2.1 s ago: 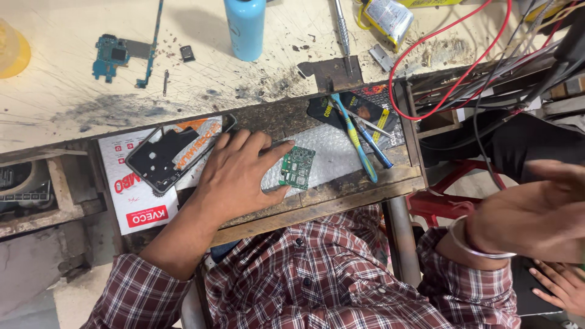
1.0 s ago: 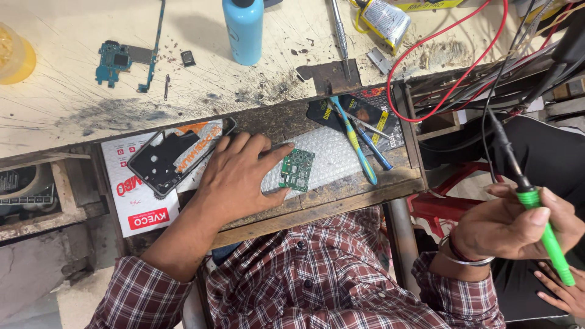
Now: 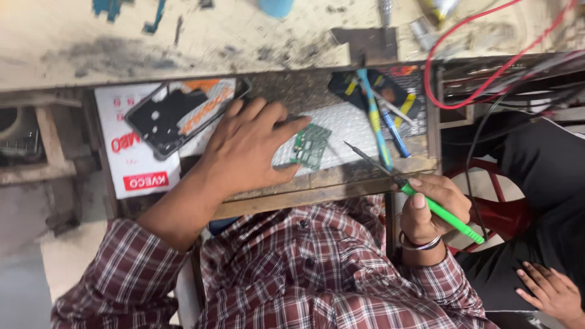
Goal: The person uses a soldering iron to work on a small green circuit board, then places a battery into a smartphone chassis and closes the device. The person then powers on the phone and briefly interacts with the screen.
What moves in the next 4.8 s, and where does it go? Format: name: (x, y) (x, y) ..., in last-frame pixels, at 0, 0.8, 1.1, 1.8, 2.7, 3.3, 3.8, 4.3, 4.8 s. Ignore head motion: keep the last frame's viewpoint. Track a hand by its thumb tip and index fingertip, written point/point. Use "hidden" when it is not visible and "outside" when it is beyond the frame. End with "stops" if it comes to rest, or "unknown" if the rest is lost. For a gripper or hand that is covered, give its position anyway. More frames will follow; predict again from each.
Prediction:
green-handled soldering iron: (409, 189) (383, 183) stops
right hand: (417, 196)/(415, 183) (388, 183)/(388, 174) (388, 185)/(387, 176) stops

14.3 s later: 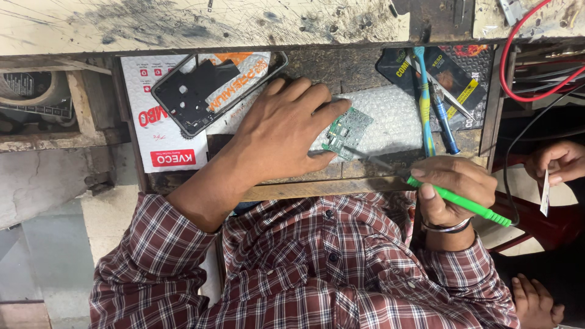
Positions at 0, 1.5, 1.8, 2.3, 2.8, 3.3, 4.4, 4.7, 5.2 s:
green-handled soldering iron: (416, 182) (414, 181) (414, 182) (414, 181) (405, 184) (404, 183) (402, 179) stops
right hand: (423, 185)/(422, 173) (421, 183)/(421, 171) (421, 184)/(420, 172) (421, 181)/(420, 172) (410, 182)/(408, 176) (409, 180)/(405, 174) (408, 178)/(404, 172) stops

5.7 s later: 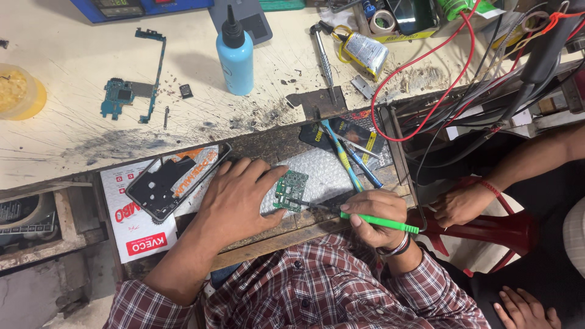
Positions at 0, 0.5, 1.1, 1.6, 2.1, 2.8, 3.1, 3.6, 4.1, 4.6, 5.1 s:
right hand: (352, 214)/(349, 209) (353, 213)/(350, 209) (354, 209)/(351, 205) (356, 206)/(354, 201) (357, 203)/(355, 199) (361, 212)/(362, 205) (360, 213)/(361, 206) (359, 216)/(359, 207) (361, 216)/(361, 208) (357, 206)/(356, 201) (355, 205)/(354, 201)

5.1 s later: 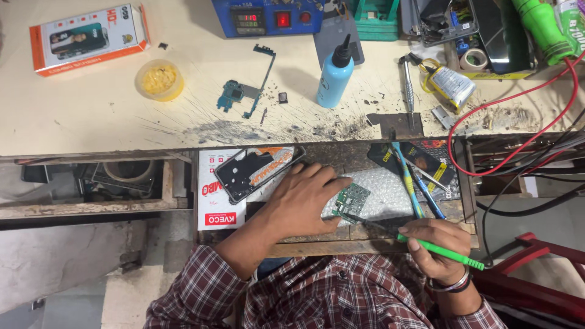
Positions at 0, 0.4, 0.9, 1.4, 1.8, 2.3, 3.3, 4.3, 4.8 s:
green-handled soldering iron: (406, 239) (407, 235) (410, 239) (412, 243) (411, 247) (412, 248) (415, 244) stops
right hand: (411, 233)/(409, 229) (412, 234)/(410, 230) (414, 236)/(412, 233) (415, 242)/(416, 236) (415, 245)/(416, 238) (415, 246)/(417, 238) (418, 244)/(419, 235) stops

